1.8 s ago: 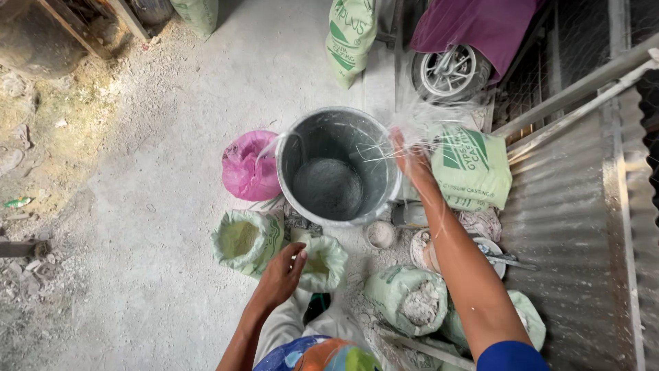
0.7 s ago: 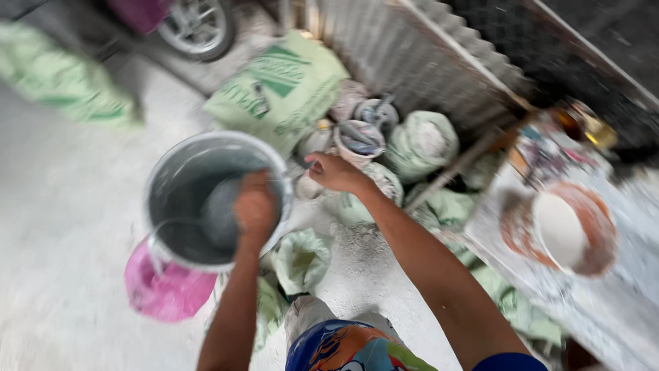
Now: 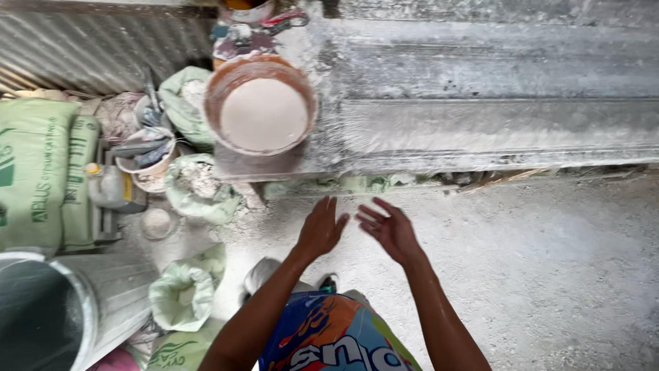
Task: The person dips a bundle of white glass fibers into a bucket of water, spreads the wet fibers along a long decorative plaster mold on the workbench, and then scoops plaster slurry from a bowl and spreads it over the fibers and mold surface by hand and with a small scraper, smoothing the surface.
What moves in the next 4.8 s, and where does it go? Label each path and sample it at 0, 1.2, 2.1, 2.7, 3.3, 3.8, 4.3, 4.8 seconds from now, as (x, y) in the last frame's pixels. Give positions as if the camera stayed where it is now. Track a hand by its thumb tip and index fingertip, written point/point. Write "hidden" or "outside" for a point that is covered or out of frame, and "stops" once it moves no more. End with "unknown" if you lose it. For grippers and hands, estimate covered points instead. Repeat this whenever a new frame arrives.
small gray rectangular scoop: hidden (283, 119) (286, 77) (258, 122) (250, 114) (272, 89) (273, 112) (264, 95)
left hand: (348, 214)/(334, 194) (282, 128)/(285, 137) (266, 86)/(261, 79) (269, 134)/(261, 116) (234, 129)/(230, 118) (251, 105)/(245, 92) (258, 125)/(253, 116) (252, 112)/(244, 101)
right hand: (389, 204)/(372, 200) (445, 108)/(434, 106) (407, 118)/(397, 117) (427, 136)/(418, 134) (426, 143)/(418, 139) (428, 148)/(420, 143) (416, 148)/(408, 145) (417, 147)/(409, 144)

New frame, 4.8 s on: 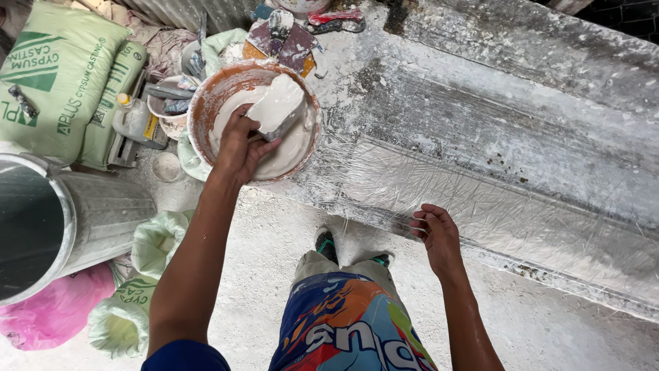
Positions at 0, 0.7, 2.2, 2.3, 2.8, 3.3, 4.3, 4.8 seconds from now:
small gray rectangular scoop: (277, 106) (375, 145) (512, 201) (549, 213) outside outside outside outside
left hand: (255, 122)/(255, 104) (345, 148)/(350, 131) (502, 195)/(503, 179) (541, 205)/(544, 190) outside outside outside outside
right hand: (431, 216)/(424, 208) (463, 240)/(459, 230) (590, 341)/(587, 332) (619, 358)/(616, 347) outside outside outside outside

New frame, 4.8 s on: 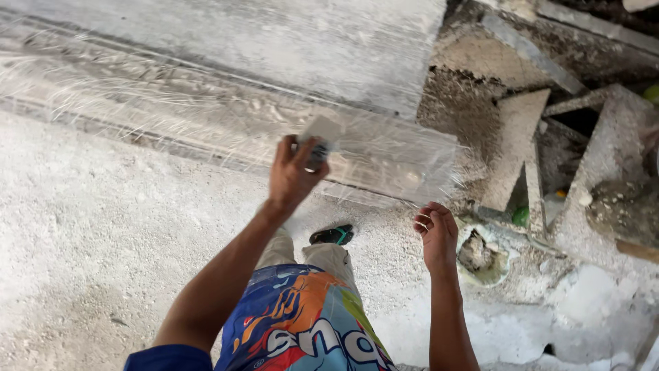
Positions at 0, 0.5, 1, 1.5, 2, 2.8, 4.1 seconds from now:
small gray rectangular scoop: (318, 141) (102, 84) outside outside outside outside outside
left hand: (322, 162)/(317, 138) (134, 109)/(107, 83) outside outside outside outside outside
right hand: (434, 213)/(431, 206) (309, 155)/(306, 146) (81, 73)/(70, 59) outside outside outside outside

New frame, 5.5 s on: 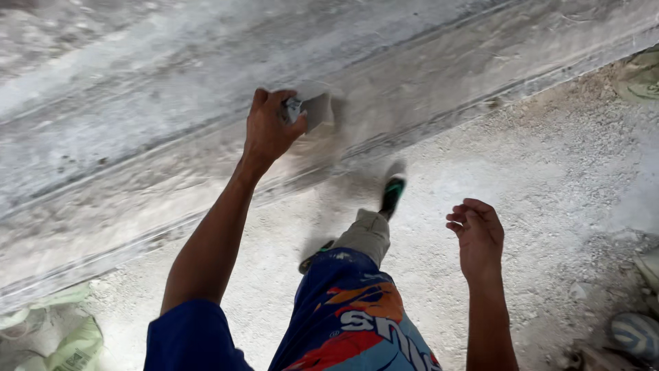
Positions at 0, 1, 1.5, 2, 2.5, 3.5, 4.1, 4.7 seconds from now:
small gray rectangular scoop: (309, 111) outside outside outside (583, 9) (191, 197) outside outside
left hand: (302, 116)/(291, 93) outside outside outside (531, 41)/(515, 22) (234, 180)/(203, 171) outside outside
right hand: (470, 214)/(467, 204) outside outside outside (607, 21)/(595, 22) (266, 126)/(259, 128) (99, 213)/(75, 195) (8, 257)/outside

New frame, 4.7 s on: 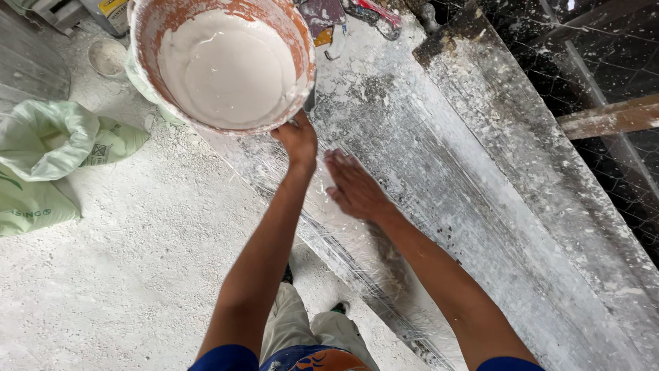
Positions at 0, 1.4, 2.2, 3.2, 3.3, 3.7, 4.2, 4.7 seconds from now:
small gray rectangular scoop: (309, 100) (304, 112) hidden hidden hidden hidden hidden hidden
left hand: (298, 103)/(276, 99) (317, 262)/(292, 237) outside outside outside outside outside outside
right hand: (327, 188)/(329, 156) (375, 233)/(372, 200) outside/(503, 348) outside outside outside outside outside

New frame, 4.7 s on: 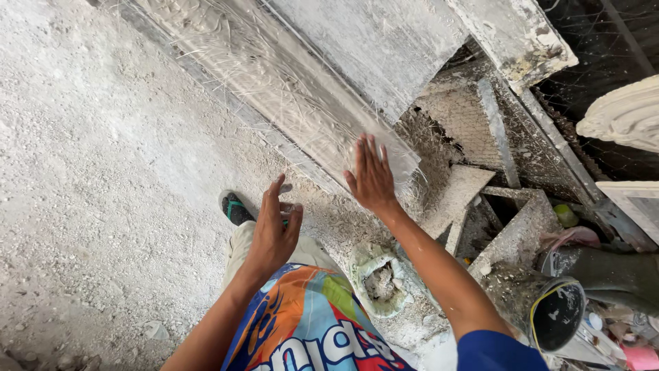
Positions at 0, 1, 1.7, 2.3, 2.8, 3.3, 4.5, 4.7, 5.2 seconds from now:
left hand: (300, 207)/(281, 175) (285, 212)/(260, 182) (226, 176)/(197, 149) (5, 25)/outside outside outside outside outside outside
right hand: (348, 170)/(363, 139) (350, 170)/(358, 136) (244, 82)/(250, 36) outside outside outside outside outside outside

